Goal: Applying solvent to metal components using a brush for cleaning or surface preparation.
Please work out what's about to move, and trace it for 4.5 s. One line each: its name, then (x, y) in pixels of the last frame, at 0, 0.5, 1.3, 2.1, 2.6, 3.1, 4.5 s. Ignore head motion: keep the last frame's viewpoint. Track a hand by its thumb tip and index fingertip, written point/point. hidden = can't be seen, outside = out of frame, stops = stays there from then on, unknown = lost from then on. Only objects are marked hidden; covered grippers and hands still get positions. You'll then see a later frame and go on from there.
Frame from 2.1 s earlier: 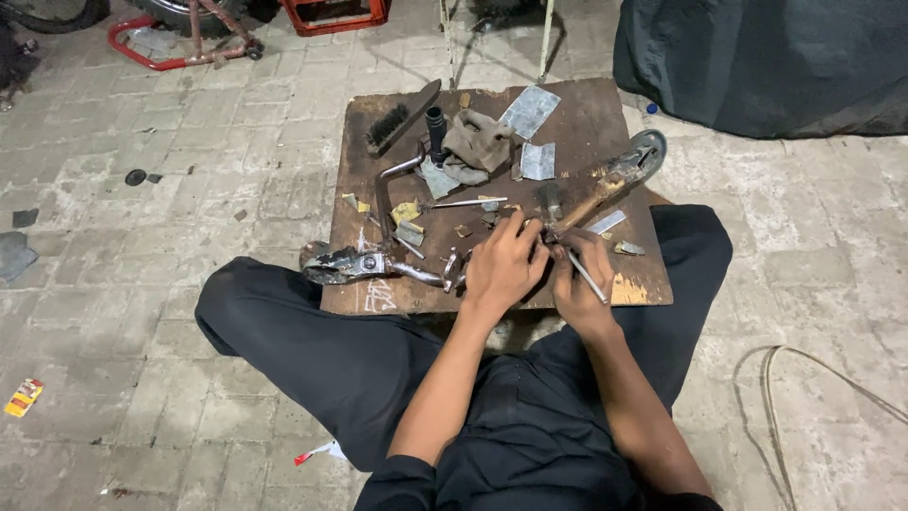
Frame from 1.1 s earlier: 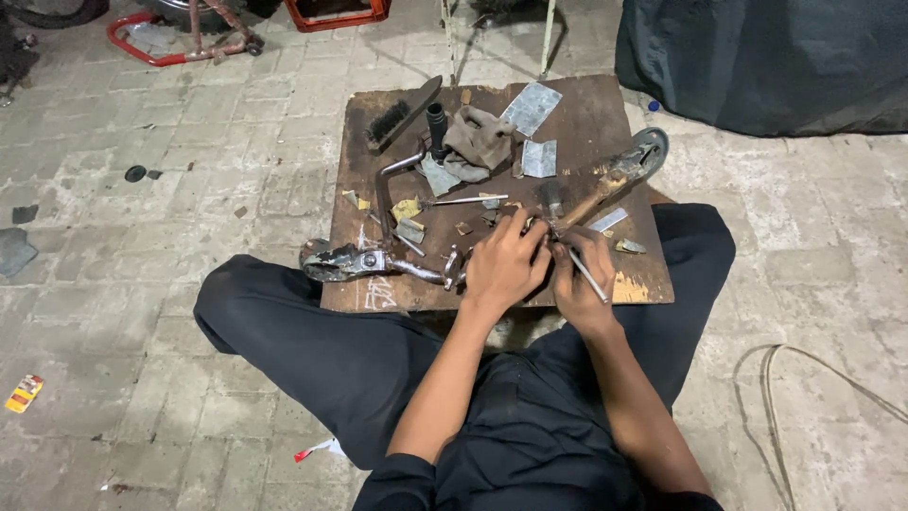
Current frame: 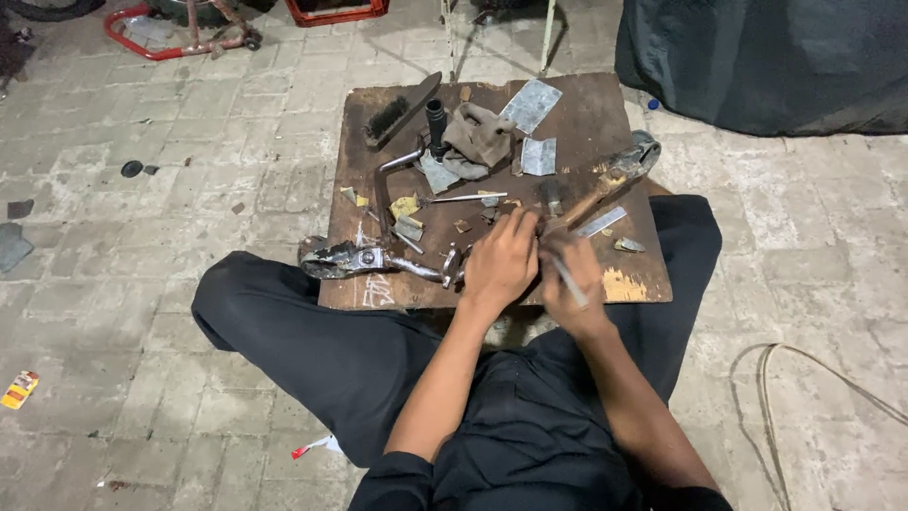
thin metal scraper tool: (567, 278) (590, 260) (583, 266) (589, 268) (583, 273) stops
right hand: (541, 246)/(539, 249) (566, 235)/(558, 235) (559, 238)/(551, 240) (565, 233)/(562, 233) (557, 244)/(561, 232) (558, 244)/(558, 237) (557, 242)/(555, 240)

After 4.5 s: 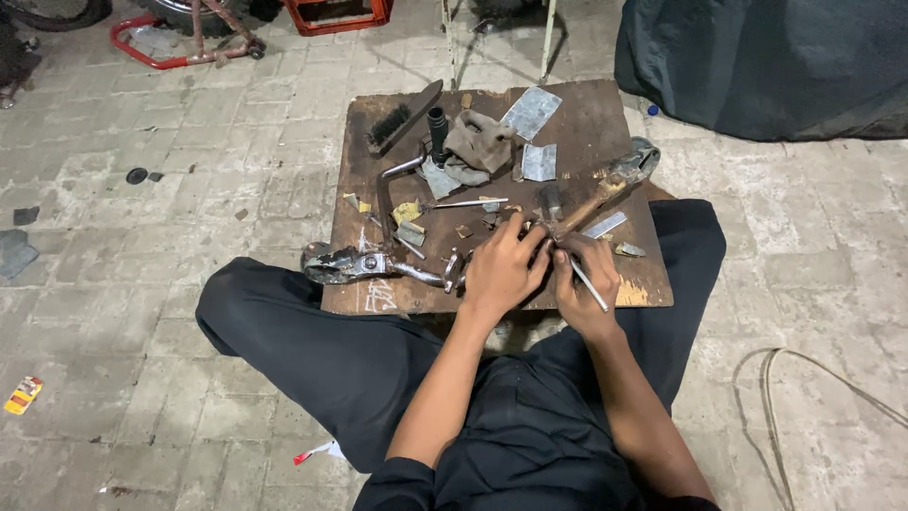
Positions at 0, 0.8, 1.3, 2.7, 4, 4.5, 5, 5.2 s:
right hand: (557, 247)/(555, 244) (553, 247)/(554, 248) (566, 244)/(565, 240) (560, 251)/(557, 246) (578, 238)/(571, 246) (570, 248)/(569, 262) (571, 252)/(565, 254) (570, 248)/(561, 247)

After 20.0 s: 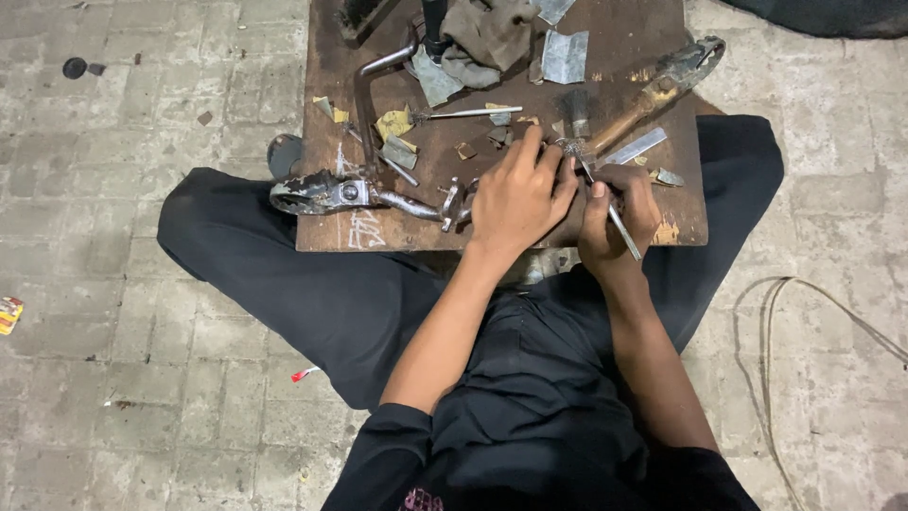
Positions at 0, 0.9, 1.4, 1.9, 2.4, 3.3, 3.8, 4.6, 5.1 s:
right hand: (600, 177)/(593, 178) (599, 180)/(594, 176) (590, 183)/(592, 174) (582, 202)/(591, 183) (598, 188)/(594, 182) (589, 186)/(589, 178) stops

